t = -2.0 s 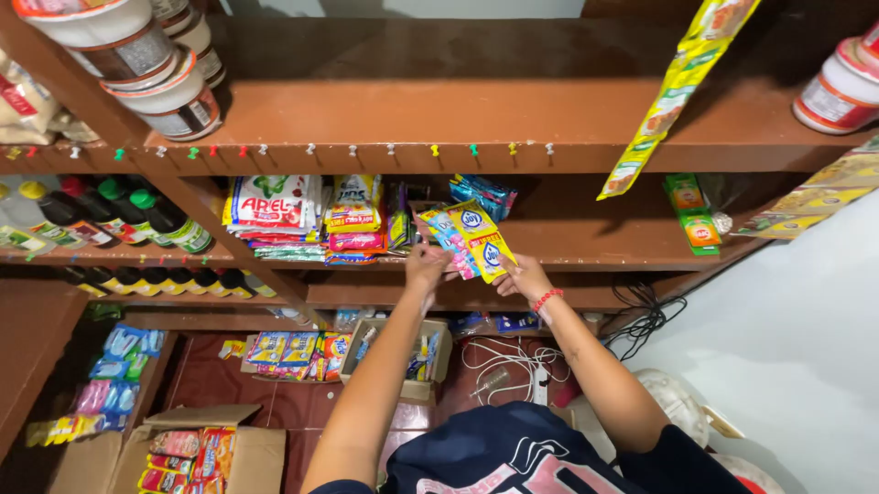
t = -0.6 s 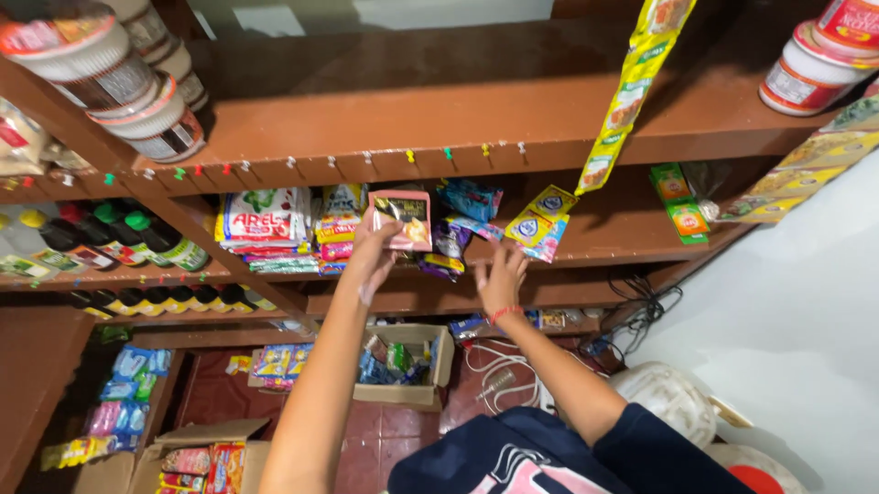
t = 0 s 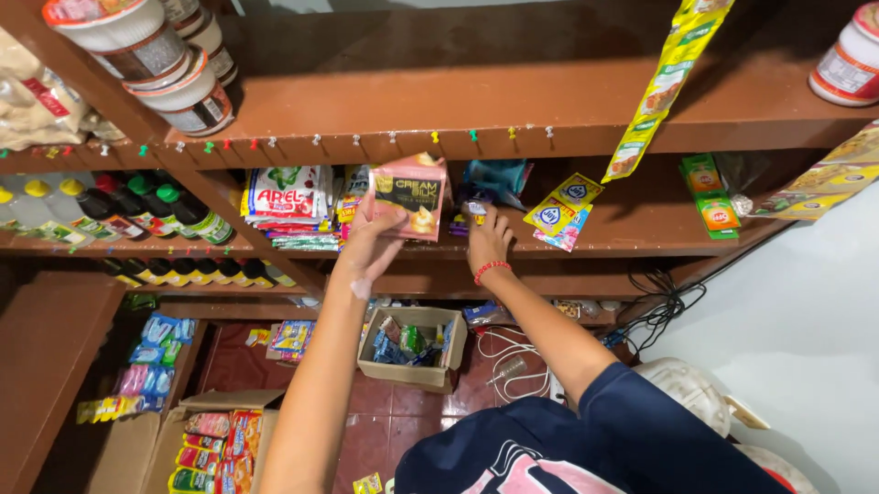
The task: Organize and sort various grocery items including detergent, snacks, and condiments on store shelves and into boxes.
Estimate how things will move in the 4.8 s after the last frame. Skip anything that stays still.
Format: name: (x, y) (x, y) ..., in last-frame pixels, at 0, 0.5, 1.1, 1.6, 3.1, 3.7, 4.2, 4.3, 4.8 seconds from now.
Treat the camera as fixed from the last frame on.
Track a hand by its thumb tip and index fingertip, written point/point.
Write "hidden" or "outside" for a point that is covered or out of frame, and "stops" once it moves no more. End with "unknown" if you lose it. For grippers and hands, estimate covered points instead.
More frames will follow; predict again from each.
pink Cream Silk sachet strip: (408, 200) (442, 248) (501, 211) (507, 238) (492, 255) (508, 292) (473, 342) (460, 352) (301, 434)
purple and green sachet stack: (415, 216) (415, 216) (435, 216) (419, 236) (414, 230) (427, 225) (416, 233) stops
left hand: (402, 214)/(394, 181) (419, 299)/(442, 269) (423, 243)/(401, 242) (422, 255)/(426, 252) (397, 235)/(400, 239) (433, 252)/(410, 235) (411, 304)/(412, 295) (391, 334)/(399, 336) (203, 436)/(204, 414)
right hand: (477, 237)/(472, 214) (458, 192)/(441, 198) (517, 208)/(520, 171) (518, 239)/(531, 207) (483, 230)/(473, 220) (507, 260)/(491, 253) (458, 307)/(446, 303) (442, 319)/(432, 323) (334, 428)/(332, 429)

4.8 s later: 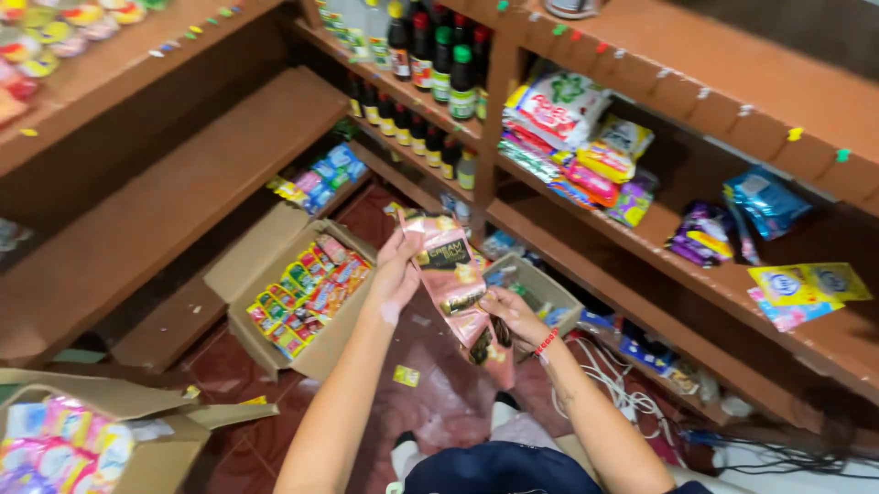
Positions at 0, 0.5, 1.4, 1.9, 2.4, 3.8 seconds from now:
pink Cream Silk sachet strip: (459, 288) (362, 282) (331, 333) (329, 346) (333, 340) (318, 361)
left hand: (416, 235)/(422, 220) (338, 271)/(338, 247) (271, 285)/(269, 264) (290, 319)/(304, 293) (317, 308)/(331, 279) (309, 316)/(324, 303)
right hand: (481, 303)/(476, 303) (382, 320)/(386, 299) (356, 325)/(355, 320) (340, 302)/(348, 297) (351, 280)/(360, 278) (339, 314)/(341, 302)

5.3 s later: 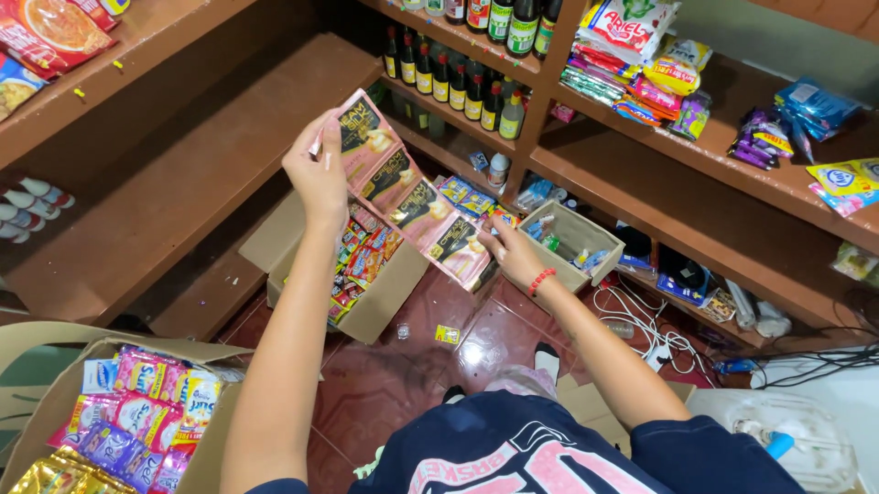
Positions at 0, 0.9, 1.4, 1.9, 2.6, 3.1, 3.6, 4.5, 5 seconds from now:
pink Cream Silk sachet strip: (413, 199) (401, 226) (415, 219) (434, 228) (442, 235) (433, 215) (417, 223) (451, 226) (440, 214)
left hand: (334, 120)/(341, 112) (326, 114)/(332, 108) (378, 154)/(382, 147) (400, 178)/(418, 173) (424, 198)/(433, 174) (388, 171)/(399, 158) (374, 162)/(385, 152) (448, 219)/(451, 183) (421, 187)/(422, 159)
right hand: (479, 237)/(486, 236) (471, 254)/(479, 242) (459, 214)/(452, 195) (445, 185)/(456, 173) (447, 178)/(465, 168) (473, 206)/(472, 207) (474, 207)/(478, 202) (458, 185)/(471, 180) (451, 231)/(458, 194)

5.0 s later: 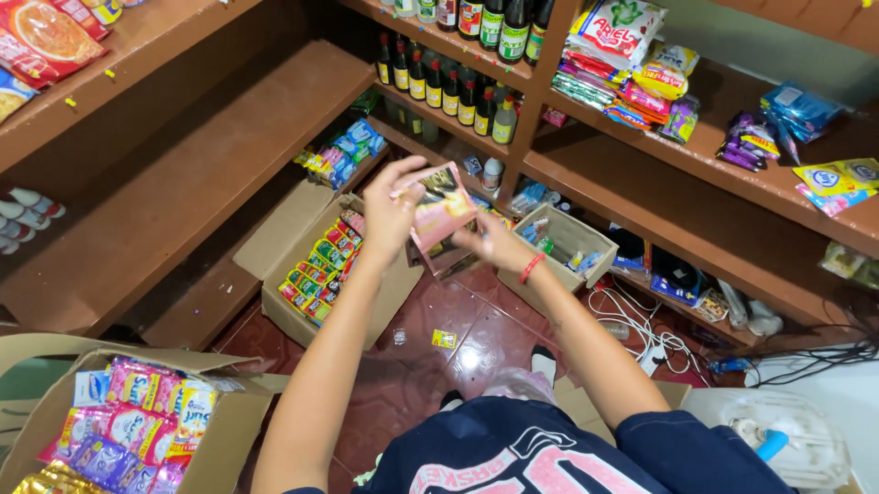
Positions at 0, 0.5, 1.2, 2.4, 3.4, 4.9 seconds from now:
pink Cream Silk sachet strip: (442, 215) (452, 241) (531, 215) (637, 174) (395, 367) outside
dark purple sachet bundle: (749, 141) (749, 141) (749, 141) (721, 134) (360, 333) (89, 409)
left hand: (423, 188)/(424, 160) (424, 201)/(399, 177) (533, 195)/(525, 163) (637, 166)/(634, 141) (351, 331)/(347, 324) outside
right hand: (453, 232)/(459, 196) (454, 226)/(458, 207) (543, 236)/(544, 223) (693, 159)/(712, 145) (367, 324)/(358, 316) (80, 404)/(103, 404)

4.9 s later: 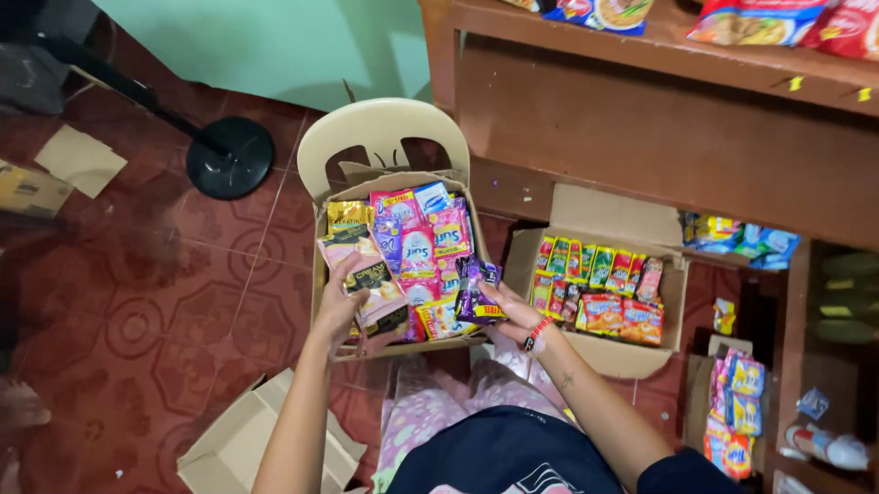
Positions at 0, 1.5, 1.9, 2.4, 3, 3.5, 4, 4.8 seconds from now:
pink Cream Silk sachet strip: (365, 283) (392, 236) (394, 244) (392, 252) stops
dark purple sachet bundle: (479, 290) (386, 247) (390, 244) (394, 234) (406, 235) (421, 229) (400, 162) (376, 130)
left hand: (367, 294)/(360, 255) (372, 270)/(373, 239) (371, 277)/(372, 249) (378, 220)/(360, 192) (395, 209)/(410, 185) (379, 208)/(379, 181) (385, 220)/(388, 187) (385, 236)/(385, 202)
right hand: (483, 283)/(477, 279) (416, 278)/(428, 275) (416, 273)/(428, 273) (419, 268)/(434, 263) (426, 272)/(440, 269) (439, 270)/(458, 267) (418, 215)/(438, 198) (398, 195)/(380, 164)

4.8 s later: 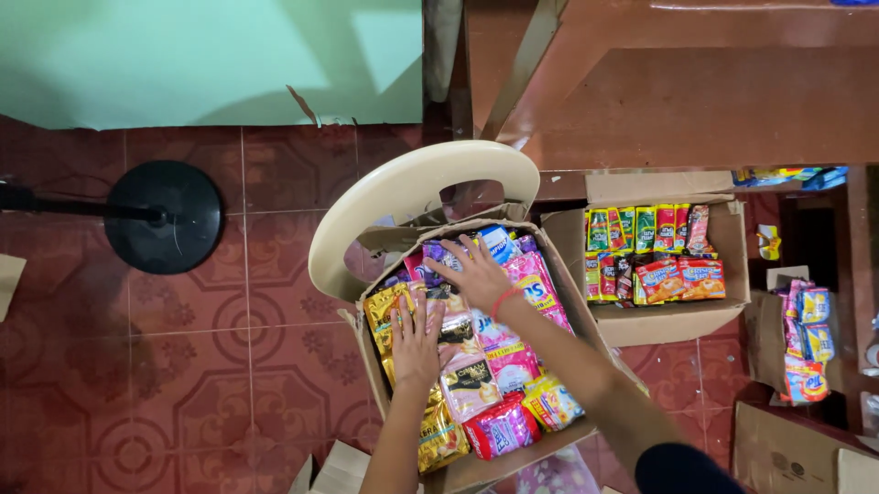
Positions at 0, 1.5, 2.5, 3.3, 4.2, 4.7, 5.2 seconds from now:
dark purple sachet bundle: (446, 258) (457, 455) (453, 487) (457, 475) (454, 465) (454, 465) hidden
left hand: (457, 347)/(441, 301) (424, 449)/(446, 405) outside/(433, 472) outside/(439, 466) (456, 450)/(428, 394) (480, 448)/(474, 413) outside
right hand: (461, 292)/(425, 260) outside/(456, 441) (452, 483)/(440, 479) outside/(451, 484) (464, 421)/(433, 389) (513, 451)/(501, 419) outside

